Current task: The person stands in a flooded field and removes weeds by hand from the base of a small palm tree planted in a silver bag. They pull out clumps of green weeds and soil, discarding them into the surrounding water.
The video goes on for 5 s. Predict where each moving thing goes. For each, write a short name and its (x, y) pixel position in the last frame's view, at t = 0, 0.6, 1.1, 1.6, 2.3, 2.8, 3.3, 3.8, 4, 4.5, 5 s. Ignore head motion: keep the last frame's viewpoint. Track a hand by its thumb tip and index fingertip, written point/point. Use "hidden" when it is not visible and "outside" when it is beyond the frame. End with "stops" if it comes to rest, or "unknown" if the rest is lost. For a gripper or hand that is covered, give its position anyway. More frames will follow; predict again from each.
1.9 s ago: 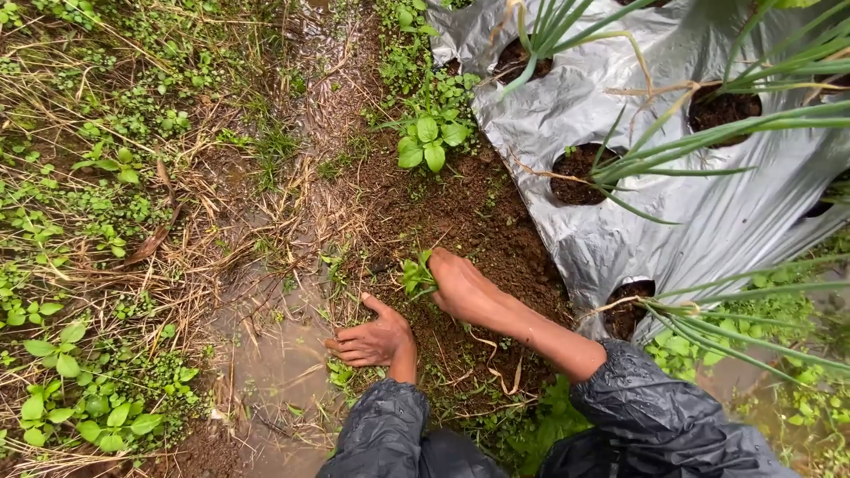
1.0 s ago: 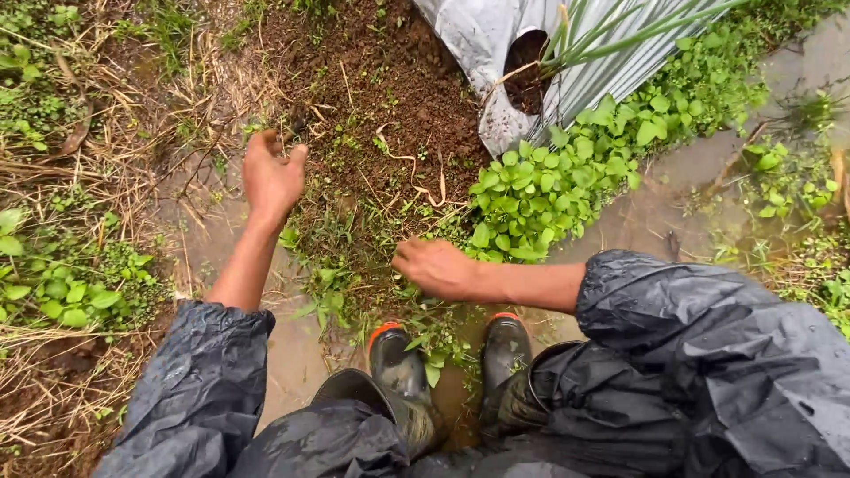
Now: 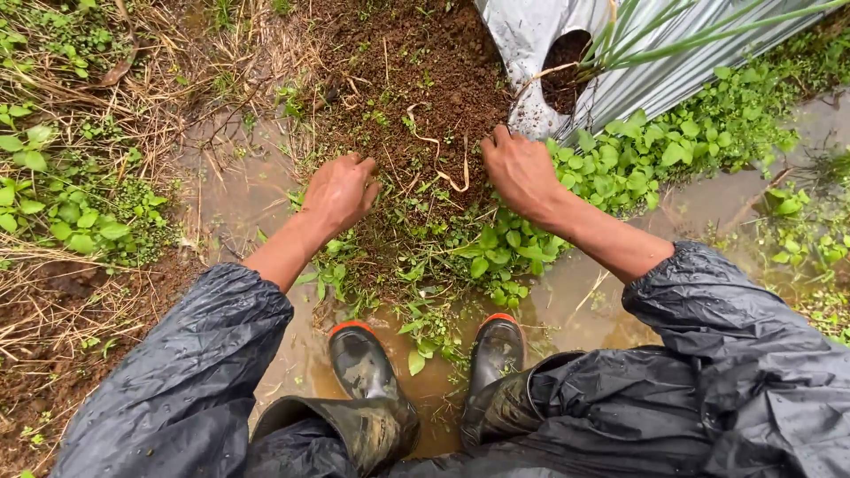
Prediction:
pale dry leaf strip: (436, 146) (436, 146) (436, 146) (432, 187) hidden hidden hidden hidden hidden hidden hidden
left hand: (372, 189)/(372, 181) (405, 163)/(410, 157) (415, 183)/(417, 161) (409, 169)/(409, 169) (411, 228)/(417, 222) (379, 202)/(380, 188) (408, 203)/(411, 205) (429, 226)/(432, 225) (437, 223)/(440, 224) (419, 243)/(417, 245) (412, 233)/(416, 220)
right hand: (493, 160)/(497, 158) (437, 187)/(436, 183) (463, 205)/(463, 212) (451, 247)/(448, 253) (444, 240)/(436, 218) (429, 269)/(427, 266) (444, 267)/(442, 263) (474, 244)/(471, 249) (476, 249)/(471, 255) (474, 226)/(466, 219) (465, 224)/(463, 224)

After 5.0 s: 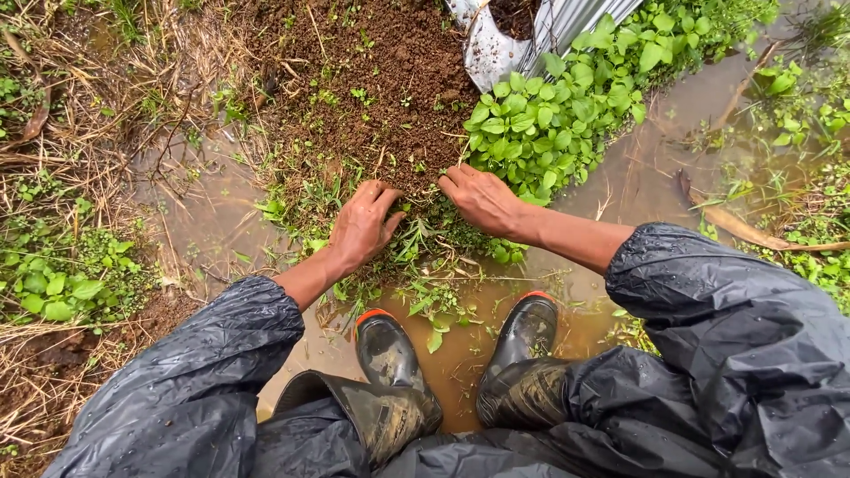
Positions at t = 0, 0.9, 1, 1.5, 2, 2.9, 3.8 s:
left hand: (399, 211)/(399, 196) (376, 202)/(377, 194) (390, 215)/(392, 201) (360, 179)/(361, 181) (382, 201)/(379, 190) (320, 207)/(323, 200) (277, 177)/(278, 170)
right hand: (451, 187)/(449, 187) (450, 222)/(446, 224) (452, 251)/(450, 253) (438, 169)/(423, 169) (427, 211)/(426, 216) (360, 165)/(365, 170) (389, 133)/(375, 120)

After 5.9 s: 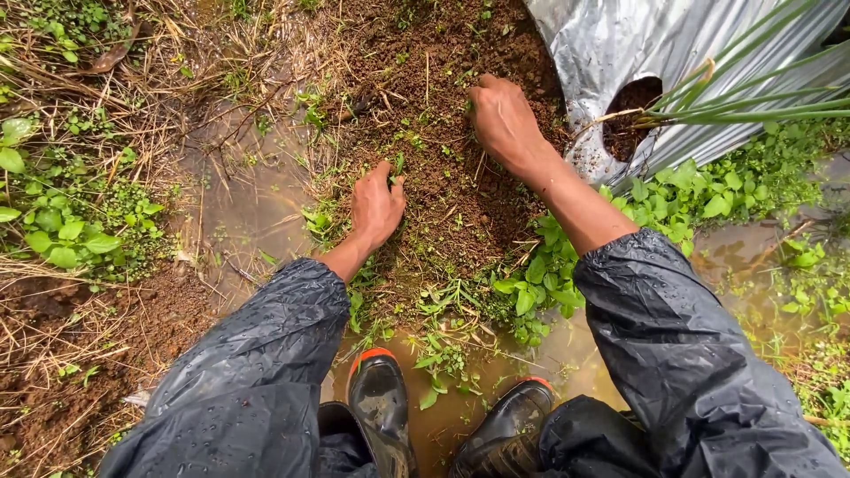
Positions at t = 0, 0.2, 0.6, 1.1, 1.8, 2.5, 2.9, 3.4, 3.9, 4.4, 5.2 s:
small narrow-leaved weed bunch: (396, 169) (396, 169) (397, 173) (393, 183) (390, 175) (465, 180) (483, 188) (430, 192) (405, 190) hidden hidden
tiny green weed seedlings: hidden hidden hidden (433, 111) (488, 119) (501, 119) (492, 110) (478, 111) hidden hidden hidden
left hand: (398, 182)/(396, 183) (398, 183)/(396, 179) (396, 188)/(395, 179) (391, 199)/(395, 193) (393, 190)/(396, 181) (451, 189)/(454, 177) (469, 196)/(475, 187) (423, 205)/(429, 195) (397, 203)/(398, 187) (417, 215)/(417, 206) (439, 211)/(442, 206)
right hand: (487, 91)/(502, 107) (471, 103)/(477, 117) (435, 122)/(427, 108) (433, 123)/(431, 121) (479, 135)/(479, 135) (504, 131)/(498, 124) (494, 120)/(491, 111) (474, 124)/(473, 123) (475, 284)/(482, 267) (611, 123)/(613, 114) (602, 153)/(590, 150)

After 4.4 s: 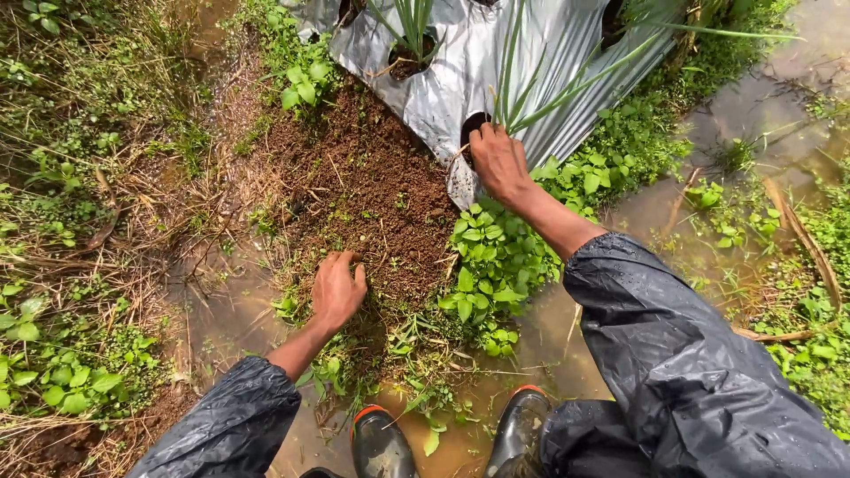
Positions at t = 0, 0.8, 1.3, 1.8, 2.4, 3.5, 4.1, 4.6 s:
broadleaf weed clump with roots: (475, 232) (475, 232) (475, 232) (475, 232) (487, 237) (477, 236) (474, 268) (477, 276)
left hand: (358, 269)/(358, 263) (372, 259)/(375, 255) (437, 252)/(441, 240) (458, 294)/(473, 287) (467, 327)/(468, 317) (474, 313)/(481, 285) (453, 314)/(457, 306) (457, 360)/(475, 339)
right hand: (482, 151)/(480, 145) (470, 172)/(461, 173) (486, 330)/(478, 321) (484, 241)/(471, 234) (479, 245)/(470, 238) (484, 234)/(485, 234) (485, 270)/(490, 272) (492, 243)/(500, 231)

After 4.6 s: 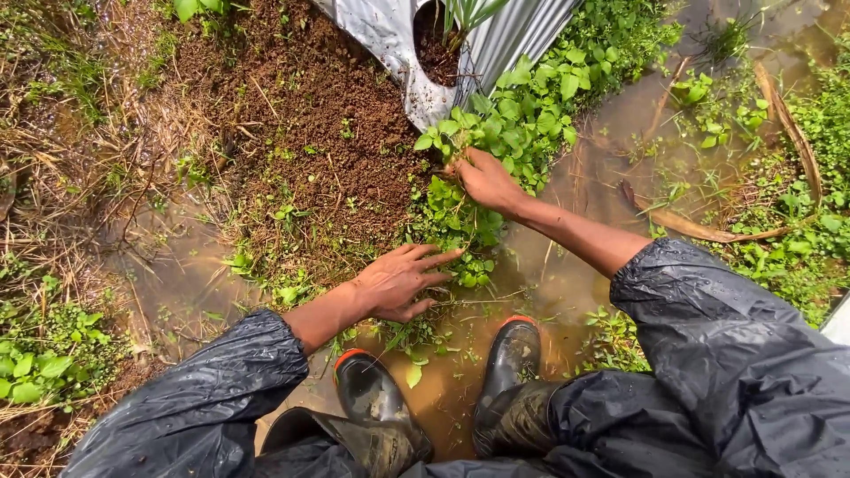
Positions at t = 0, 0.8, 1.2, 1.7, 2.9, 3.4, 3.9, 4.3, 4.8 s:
broadleaf weed clump with roots: (446, 206) (446, 206) (432, 220) (417, 220) stops
left hand: (430, 302)/(448, 277) (427, 259)/(428, 258) (421, 255)/(413, 250) (420, 260)/(421, 238) (413, 255)/(413, 232) (405, 257)/(403, 253) stops
right hand: (459, 169)/(468, 154) (468, 187)/(475, 195) (449, 244)/(449, 232) (460, 174)/(459, 175) (462, 166)/(461, 168) (456, 170)/(458, 170) (471, 176)/(467, 179) (456, 232)/(449, 229) (459, 180)/(474, 180)

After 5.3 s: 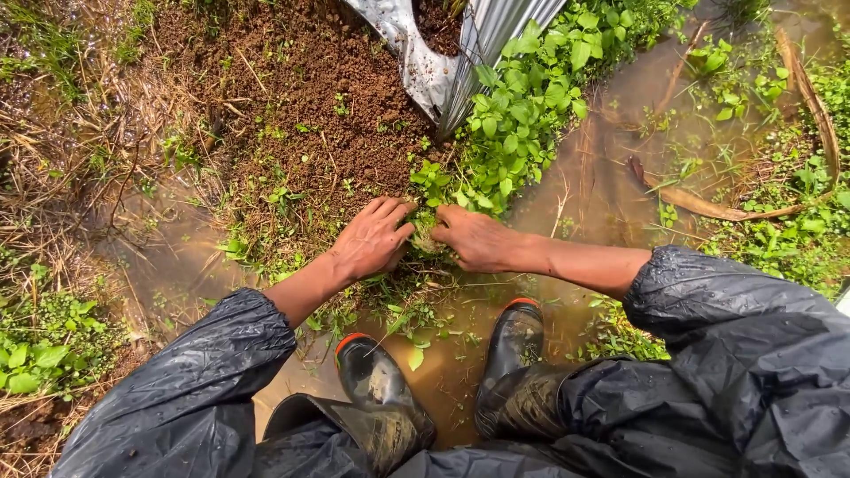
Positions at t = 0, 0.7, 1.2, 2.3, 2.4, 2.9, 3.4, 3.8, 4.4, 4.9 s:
left hand: (405, 237)/(408, 229) (404, 240)/(395, 235) (407, 245)/(397, 243) (390, 247)/(380, 252) (390, 245)/(380, 250) (397, 235)/(403, 224) (407, 252)/(412, 227) (398, 250)/(401, 238) (395, 265)/(392, 259) (392, 261)/(390, 256)
right hand: (448, 237)/(436, 233) (442, 188)/(443, 197) (440, 170)/(443, 186) (431, 181)/(429, 189) (434, 185)/(428, 195) (457, 244)/(459, 227) (456, 194)/(453, 190) (473, 216)/(454, 215) (488, 172)/(474, 156) (473, 207)/(446, 206)

